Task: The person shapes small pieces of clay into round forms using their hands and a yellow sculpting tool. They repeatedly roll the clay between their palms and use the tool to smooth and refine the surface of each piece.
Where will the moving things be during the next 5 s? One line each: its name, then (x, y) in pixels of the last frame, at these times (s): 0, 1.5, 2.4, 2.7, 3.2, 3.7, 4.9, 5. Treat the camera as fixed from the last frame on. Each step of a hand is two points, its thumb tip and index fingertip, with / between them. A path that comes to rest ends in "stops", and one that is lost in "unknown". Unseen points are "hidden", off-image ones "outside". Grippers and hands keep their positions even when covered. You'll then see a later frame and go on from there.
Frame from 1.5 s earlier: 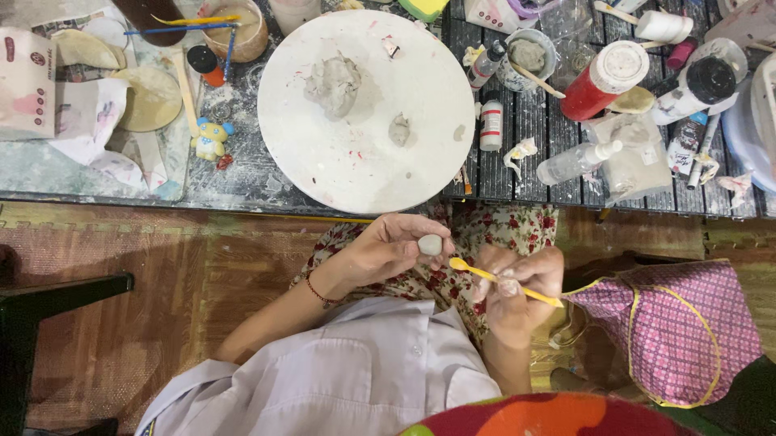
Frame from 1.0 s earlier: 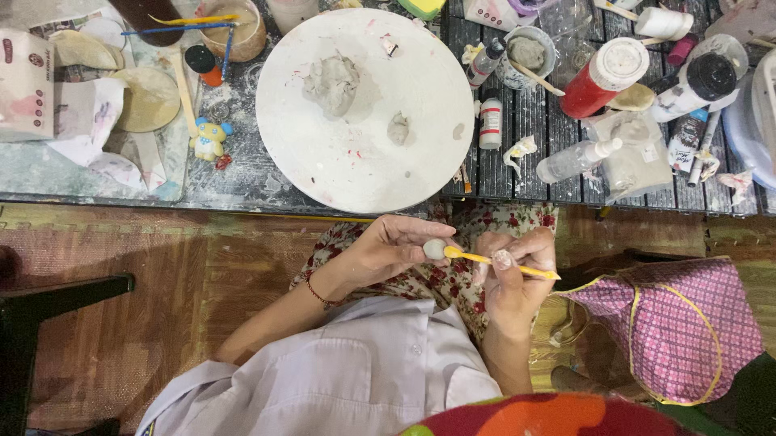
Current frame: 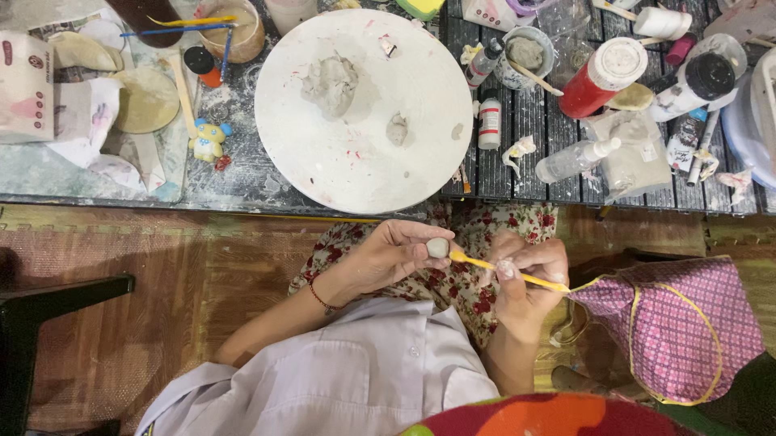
yellow sculpting tool: (508, 271) (513, 277) (514, 277) (513, 280) (526, 278) (481, 173) (429, 138) (429, 138)
small smooth gray clay ball: (438, 247) (442, 261) (445, 263) (444, 262) (445, 259) (410, 231) (446, 129) (475, 118)
left hand: (422, 246)/(449, 236) (428, 266)/(461, 242) (431, 265)/(458, 249) (428, 257)/(460, 251) (426, 254)/(460, 249) (405, 251)/(405, 215) (449, 155)/(448, 80) (478, 145)/(488, 61)
right hand: (505, 261)/(522, 260) (520, 275)/(528, 267) (516, 268)/(531, 262) (517, 270)/(534, 263) (526, 270)/(547, 266) (475, 171)/(481, 164) (474, 152)/(477, 143) (510, 148)/(514, 138)

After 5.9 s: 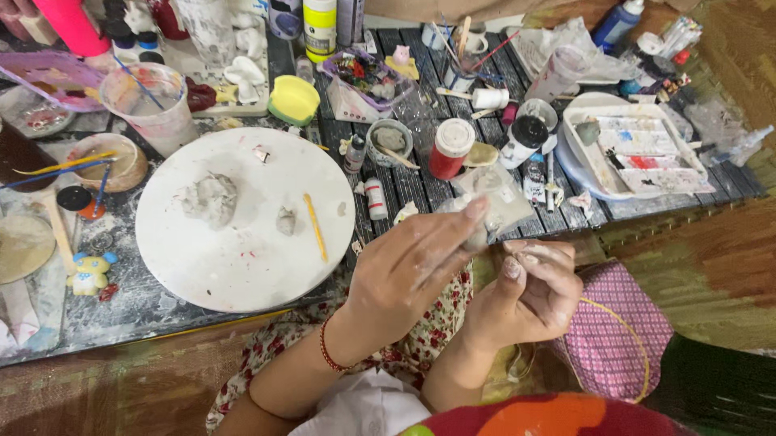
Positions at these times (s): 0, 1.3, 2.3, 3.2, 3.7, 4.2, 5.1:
small smooth gray clay ball: (475, 237) hidden (501, 278) (502, 278) (510, 279) (491, 269) (284, 243)
left hand: (476, 247)/(470, 210) (491, 288)/(509, 255) (488, 287)/(497, 241) (490, 280)/(498, 254) (492, 288)/(506, 258) (484, 287)/(488, 226) (300, 254)/(280, 209)
right hand: (515, 258)/(529, 260) (502, 269)/(517, 276) (504, 293)/(530, 286) (505, 285)/(518, 280) (509, 282)/(517, 281) (535, 288)/(530, 279) (429, 256)/(437, 256)

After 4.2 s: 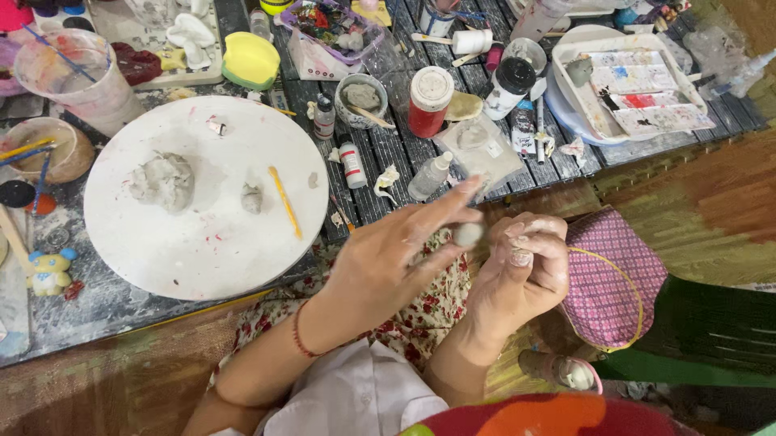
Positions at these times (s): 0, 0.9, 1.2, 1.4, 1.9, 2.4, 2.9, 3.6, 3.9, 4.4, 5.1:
small smooth gray clay ball: (467, 235) (255, 219) stops
left hand: (462, 254)/(460, 186) (264, 232)/(231, 184) (271, 233)/(233, 186) (270, 225)/(237, 189) (369, 290)/(362, 269) (357, 281)/(356, 267) (366, 273)/(374, 261) (362, 268)/(368, 266) (358, 268)/(364, 266) (359, 271)/(363, 270) (359, 276)/(362, 263)
right hand: (518, 251)/(514, 241) (403, 224)/(412, 223) (385, 233)/(396, 231) (384, 245)/(393, 239) (394, 273)/(397, 267) (372, 282)/(393, 271) (375, 282)/(387, 268) (374, 266)/(391, 264) (376, 266)/(390, 260) stops

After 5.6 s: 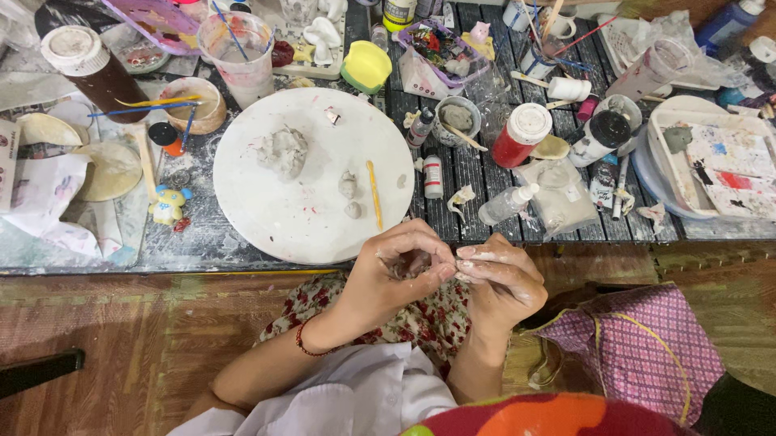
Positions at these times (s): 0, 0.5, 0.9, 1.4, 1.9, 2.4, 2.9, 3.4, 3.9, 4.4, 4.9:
small smooth gray clay ball: (354, 210) (354, 210) (354, 210) (354, 210) (352, 206) (370, 225) (401, 276) (403, 282) stops
left hand: (448, 275)/(450, 264) (442, 278)/(445, 268) (437, 271)/(444, 249) (355, 228)/(344, 184) (355, 217)/(336, 197) (373, 239)/(363, 216) (388, 289)/(387, 258) (391, 298)/(391, 264) stops
right hand: (458, 268)/(470, 265) (455, 273)/(470, 267) (457, 267)/(466, 261) (444, 252)/(450, 248) (421, 255)/(428, 248) (416, 261)/(419, 254) (407, 277)/(419, 275) (413, 292)/(432, 282) (412, 291)/(425, 281) (415, 291)/(428, 280) (420, 286)/(428, 280)

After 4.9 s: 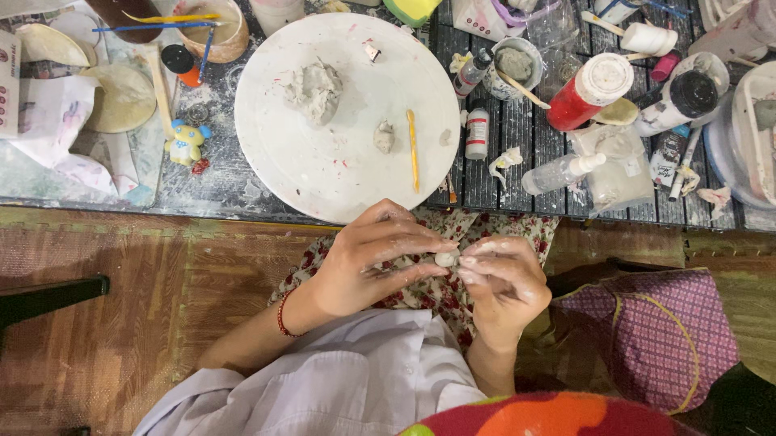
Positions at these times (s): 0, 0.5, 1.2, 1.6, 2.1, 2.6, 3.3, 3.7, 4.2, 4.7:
small smooth gray clay ball: (446, 258) (452, 253) (448, 255) (442, 258) (442, 259) (440, 259) (434, 249) (422, 246) (363, 203) (354, 192)
left hand: (436, 277)/(449, 245) (440, 273)/(454, 240) (438, 271)/(454, 237) (433, 273)/(446, 240) (434, 275)/(447, 243) (431, 277)/(443, 242) (428, 267)/(438, 233) (418, 262)/(425, 232) (380, 218)/(379, 189) (371, 208)/(373, 184)
right hand: (466, 267)/(475, 261) (469, 257)/(484, 242) (459, 261)/(474, 253) (460, 267)/(476, 256) (454, 265)/(469, 255) (459, 282)/(474, 262) (458, 282)/(457, 258) (482, 270)/(499, 245) (459, 220)/(457, 208) (435, 154)/(448, 138)

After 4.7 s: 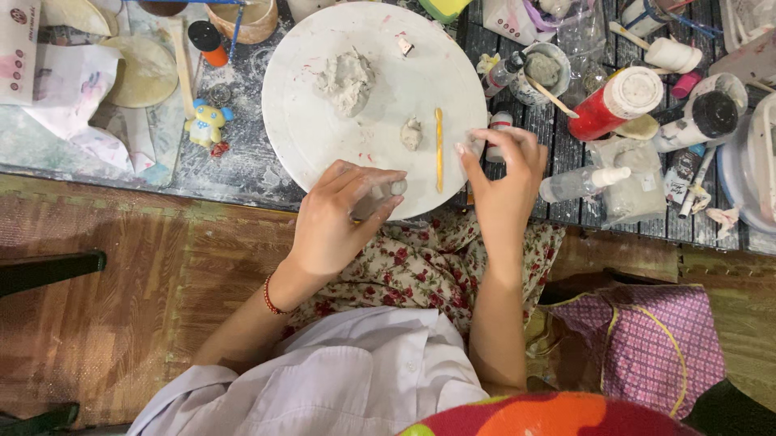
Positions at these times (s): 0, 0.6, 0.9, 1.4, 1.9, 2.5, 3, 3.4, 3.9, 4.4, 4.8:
yellow sculpting tool: (439, 150) (439, 150) (439, 150) (429, 159) (444, 190) (470, 242) (511, 202) (489, 220) (465, 232) (458, 229) (456, 227)
tiny flat gray clay piece: (470, 143) (472, 140) (456, 169) (446, 185) (447, 179) (447, 179) (443, 179) (436, 186) (427, 193) stops
left hand: (394, 202)/(399, 179) (386, 195)/(392, 161) (376, 191)/(386, 159) (398, 228)/(413, 210) (420, 234)/(438, 205) (454, 244)/(466, 226) (437, 226)/(435, 186) (431, 228)/(431, 184) (406, 232)/(421, 190) stops
right hand: (459, 152)/(475, 137) (469, 151)/(481, 135) (460, 185)/(469, 163) (414, 228)/(424, 187) (466, 221)/(472, 219) (467, 255)/(482, 250) (505, 213)/(517, 201) (484, 217)/(492, 216) (460, 230)/(476, 231) (454, 227)/(469, 229) (448, 228)/(464, 228)

